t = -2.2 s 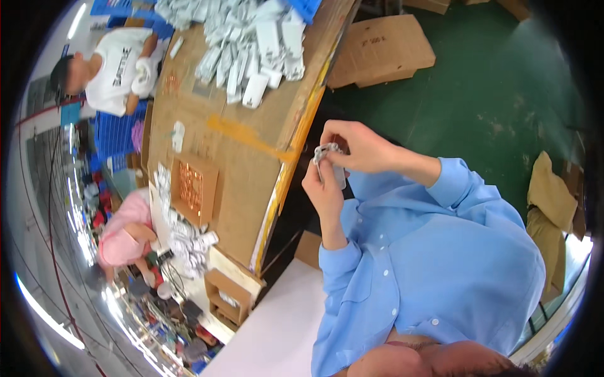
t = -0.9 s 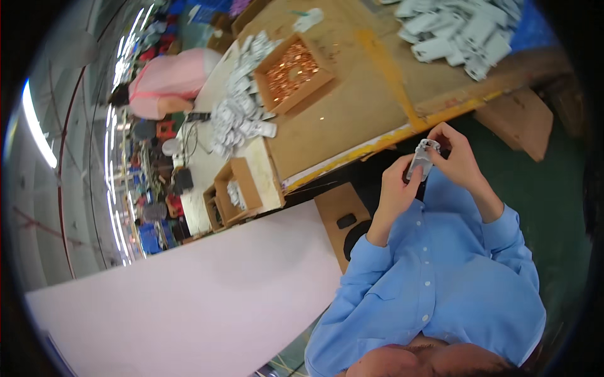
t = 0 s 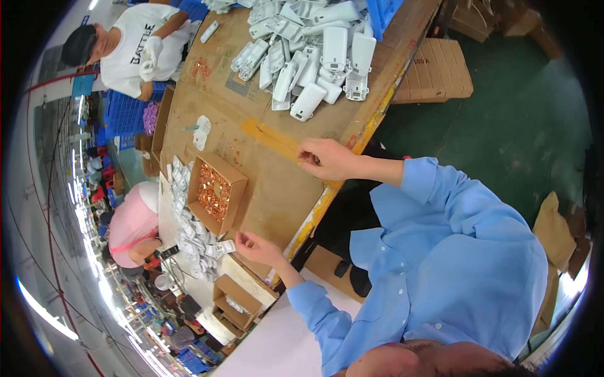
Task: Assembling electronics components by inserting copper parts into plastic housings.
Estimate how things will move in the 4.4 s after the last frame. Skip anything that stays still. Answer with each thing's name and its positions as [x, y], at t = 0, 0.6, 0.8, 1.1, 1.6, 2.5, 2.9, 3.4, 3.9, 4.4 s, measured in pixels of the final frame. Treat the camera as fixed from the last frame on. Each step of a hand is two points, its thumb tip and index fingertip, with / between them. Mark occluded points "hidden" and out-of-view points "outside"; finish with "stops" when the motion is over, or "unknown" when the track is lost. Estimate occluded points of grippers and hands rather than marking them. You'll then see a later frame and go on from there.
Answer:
white plastic housing: [308, 102] [308, 102] [308, 103] [294, 139] [267, 224] [272, 217] stops
left hand: [244, 232]/[236, 234] [278, 218]/[268, 218] [280, 214]/[270, 214] [283, 212]/[269, 212] [260, 224]/[261, 219] [265, 216]/[270, 214] stops
right hand: [304, 166]/[305, 158] [338, 104]/[321, 92] [328, 93]/[302, 87] [310, 135]/[294, 129] [271, 208]/[267, 198] [218, 190]/[219, 188] [221, 180]/[220, 181] [225, 179]/[223, 179] [227, 188]/[226, 186] [226, 189]/[226, 186]

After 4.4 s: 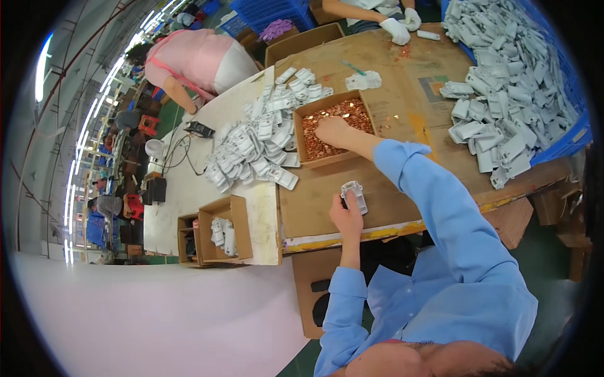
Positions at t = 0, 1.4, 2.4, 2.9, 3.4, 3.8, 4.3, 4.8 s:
white plastic housing: [354, 197] [355, 195] [375, 208] [420, 248] [421, 257] [430, 259] stops
left hand: [349, 192]/[351, 195] [349, 189]/[348, 195] [372, 199]/[377, 196] [421, 238]/[423, 238] [422, 248]/[427, 248] [425, 258]/[432, 250] [430, 260]/[436, 253] [431, 256]/[435, 255]
right hand: [327, 137]/[327, 135] [330, 135]/[328, 133] [418, 213]/[416, 216] [445, 243]/[445, 239] [439, 253]/[439, 249] [436, 256]/[437, 254] [437, 257]/[437, 254] [436, 256]/[443, 250]

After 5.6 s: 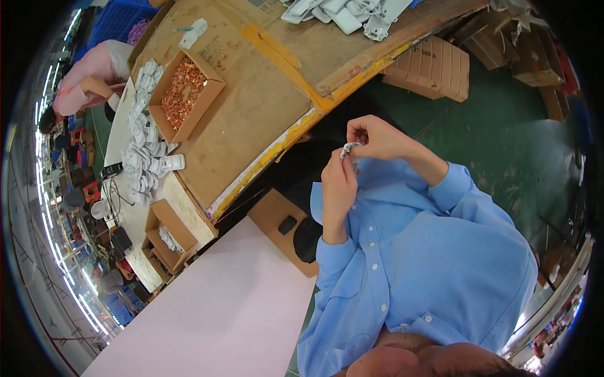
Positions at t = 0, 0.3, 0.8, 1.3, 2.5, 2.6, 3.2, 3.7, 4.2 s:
white plastic housing: [349, 156] [350, 155] [347, 156] [347, 155] [331, 155] [298, 162] hidden hidden hidden
left hand: [347, 154]/[352, 152] [348, 154]/[354, 153] [344, 149]/[352, 148] [346, 152]/[351, 148] [328, 158]/[328, 157] [295, 166]/[295, 165] [131, 165]/[128, 174] [222, 153]/[202, 152] [238, 149]/[214, 149]
right hand: [351, 153]/[357, 147] [352, 154]/[358, 147] [349, 149]/[351, 142] [349, 151]/[350, 142] [336, 145]/[332, 136] [318, 141]/[310, 130] [292, 100]/[294, 97] [294, 99]/[293, 93] [316, 18]/outside

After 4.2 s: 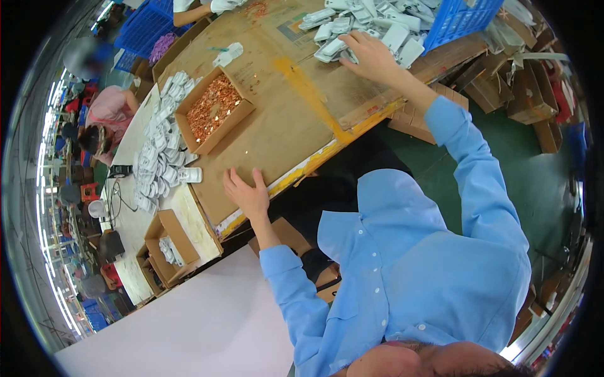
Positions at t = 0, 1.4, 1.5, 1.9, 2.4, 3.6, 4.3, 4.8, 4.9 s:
white plastic housing: [334, 49] [244, 179] [241, 182] [238, 186] [240, 183] [318, 181] [347, 179] [354, 178] [353, 179]
small copper contact: hidden hidden hidden hidden hidden [365, 162] [346, 167] [350, 171] [349, 172]
left hand: [256, 171]/[233, 168] [238, 182]/[237, 181] [236, 182]/[236, 182] [232, 182]/[233, 185] [234, 180]/[234, 181] [306, 171]/[315, 168] [347, 183]/[341, 166] [353, 187]/[351, 170] [350, 185]/[351, 171]
right hand: [344, 59]/[341, 40] [233, 133]/[229, 124] [215, 110]/[215, 106] [216, 103]/[214, 100] [219, 108]/[217, 105] [368, 155]/[368, 152] [357, 173]/[355, 169] [355, 172]/[358, 161] [356, 172]/[359, 160]

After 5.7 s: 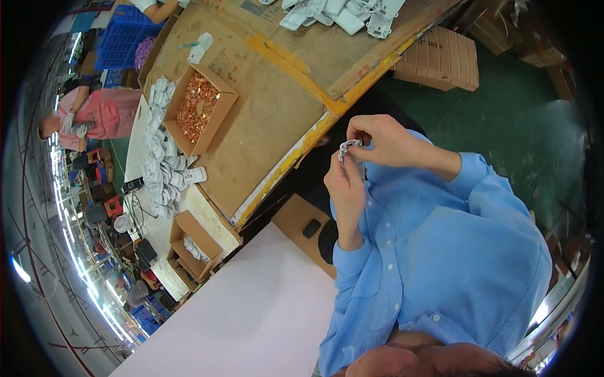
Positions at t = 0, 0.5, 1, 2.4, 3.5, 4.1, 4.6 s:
white plastic housing: hidden hidden hidden [295, 15] [249, 163] [261, 146] [254, 148]
left hand: [347, 154]/[352, 151] [348, 155]/[351, 150] [352, 154]/[352, 147] [245, 158]/[242, 155] [252, 157]/[240, 158] [256, 150]/[253, 149] [256, 149]/[253, 147]
right hand: [354, 150]/[358, 141] [354, 153]/[355, 143] [356, 149]/[355, 141] [316, 61]/[313, 53] [200, 119]/[198, 117] [207, 96]/[205, 96] [201, 98]/[200, 93]

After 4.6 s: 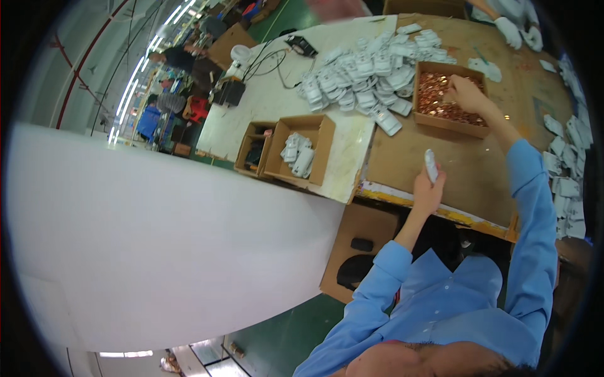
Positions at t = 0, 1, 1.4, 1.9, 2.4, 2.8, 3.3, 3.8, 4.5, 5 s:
white plastic housing: [431, 166] [453, 190] [475, 238] [476, 249] [473, 252] [474, 251] [476, 251] [475, 252] [474, 253] [459, 213]
small copper contact: hidden [499, 227] [496, 234] [483, 240] hidden hidden hidden hidden hidden hidden
left hand: [440, 173]/[437, 168] [454, 189]/[455, 177] [476, 237]/[481, 220] [474, 251]/[484, 232] [476, 250]/[484, 239] [479, 245]/[484, 242] [480, 247]/[483, 246] [480, 250]/[482, 247] [478, 251]/[481, 245] [447, 214]/[446, 213]
right hand: [450, 92]/[453, 89] [503, 227]/[500, 226] [500, 239]/[498, 235] [485, 248]/[486, 244] [485, 249]/[494, 241] [486, 247]/[493, 244] [485, 249]/[493, 246] [485, 253]/[491, 247] [483, 253]/[490, 246] [496, 224]/[498, 224]

